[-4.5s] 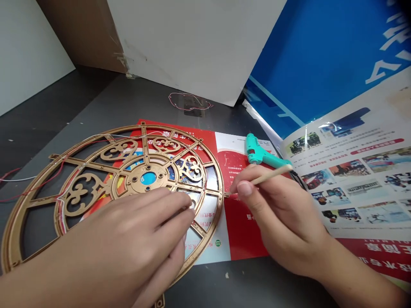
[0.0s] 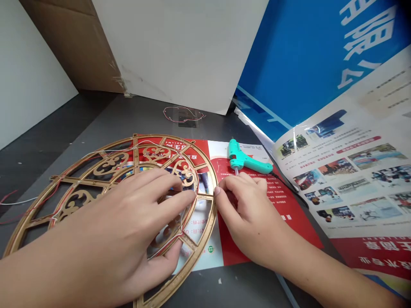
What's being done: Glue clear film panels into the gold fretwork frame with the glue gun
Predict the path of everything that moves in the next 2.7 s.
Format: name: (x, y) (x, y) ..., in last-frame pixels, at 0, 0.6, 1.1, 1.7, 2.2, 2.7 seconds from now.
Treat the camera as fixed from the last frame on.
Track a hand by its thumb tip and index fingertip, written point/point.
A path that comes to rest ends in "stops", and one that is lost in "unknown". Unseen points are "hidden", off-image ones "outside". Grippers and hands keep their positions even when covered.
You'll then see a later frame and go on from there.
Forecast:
left hand: (177, 222)/(198, 203) (171, 221)/(200, 201) (179, 216)/(200, 197) (175, 215)/(200, 199) (177, 219)/(196, 199) (174, 216)/(209, 196)

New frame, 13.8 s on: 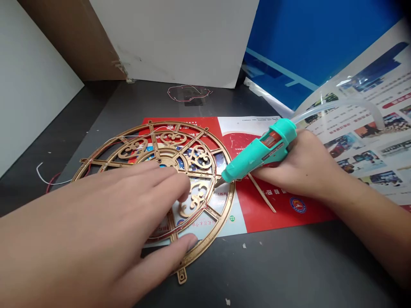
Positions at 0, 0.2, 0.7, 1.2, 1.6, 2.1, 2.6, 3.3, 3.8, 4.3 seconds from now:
teal hot glue gun: (260, 152) (259, 153) (255, 155) (253, 152) (250, 149) (244, 147) stops
right hand: (252, 165)/(272, 169) (250, 164)/(270, 170) (245, 167)/(267, 172) (249, 168)/(273, 165) (244, 164)/(264, 159) (247, 161)/(257, 150) (251, 159)/(262, 150) (248, 153)/(250, 153) unknown

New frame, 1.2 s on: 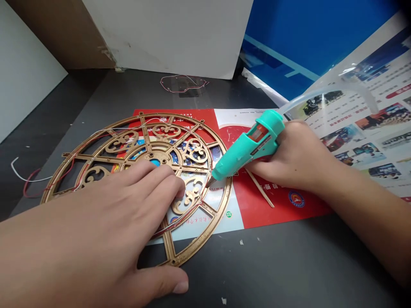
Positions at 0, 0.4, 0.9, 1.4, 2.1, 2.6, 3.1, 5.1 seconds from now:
teal hot glue gun: (250, 145) (247, 143) (241, 140) (242, 138) (240, 140) (241, 140) (242, 139) (248, 139)
left hand: (168, 274)/(179, 186) (170, 270)/(182, 182) (172, 272)/(180, 182) (172, 268)/(180, 191) (168, 279)/(180, 185) (172, 275)/(182, 196) (176, 249)/(184, 204) (163, 269)/(169, 184)
right hand: (246, 163)/(272, 159) (241, 159)/(263, 153) (244, 156)/(255, 144) (249, 153)/(261, 143) (245, 147)/(248, 147) unknown

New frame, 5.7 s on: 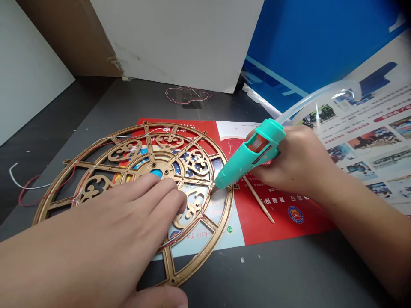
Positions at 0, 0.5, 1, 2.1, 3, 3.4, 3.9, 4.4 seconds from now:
teal hot glue gun: (252, 153) (252, 160) hidden (247, 154) (268, 125) (277, 112) (255, 130) (252, 133)
left hand: (161, 290)/(171, 198) (165, 271)/(173, 198) (173, 254)/(182, 208) (157, 285)/(170, 198) (175, 268)/(184, 210) (152, 285)/(163, 198) (188, 265)/(193, 207) (196, 264)/(196, 207)

